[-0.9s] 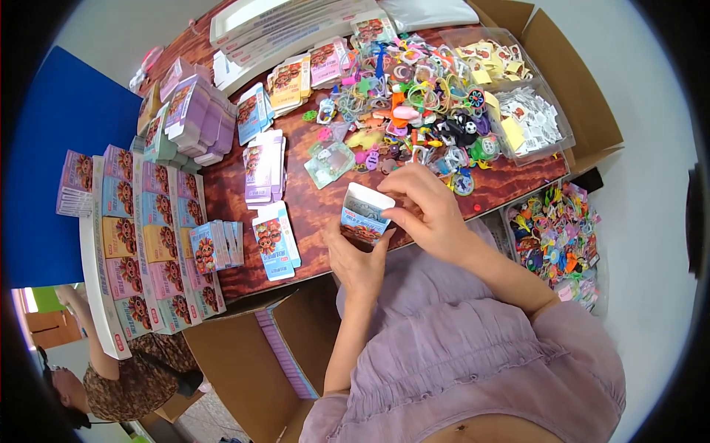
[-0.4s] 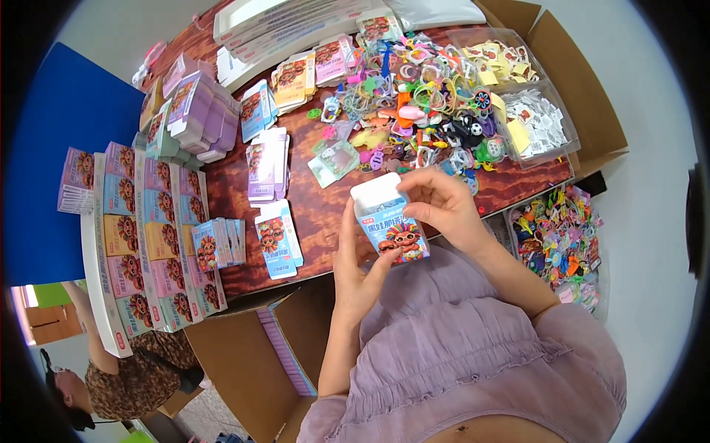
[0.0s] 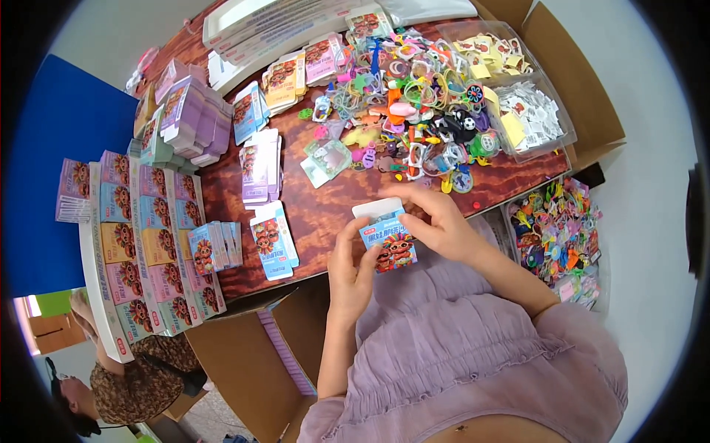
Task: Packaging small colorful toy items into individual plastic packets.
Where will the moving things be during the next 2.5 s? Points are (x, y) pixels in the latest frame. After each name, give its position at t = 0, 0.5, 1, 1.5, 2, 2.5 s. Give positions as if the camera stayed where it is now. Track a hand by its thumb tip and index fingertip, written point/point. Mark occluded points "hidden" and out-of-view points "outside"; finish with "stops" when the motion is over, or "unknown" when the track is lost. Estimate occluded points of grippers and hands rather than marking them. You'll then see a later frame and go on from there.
small blue printed carton: (388, 238) (395, 249) (393, 251) (391, 255) (397, 262) (397, 264)
left hand: (379, 249)/(359, 218) (382, 255)/(352, 213) (379, 257)/(371, 230) (375, 245)/(365, 227) (370, 240)/(370, 236) (374, 238)/(372, 233)
right hand: (402, 221)/(389, 210) (392, 219)/(395, 217) (397, 238)/(394, 227) (390, 231)/(383, 224) (385, 238)/(378, 231) (388, 238)/(382, 232)

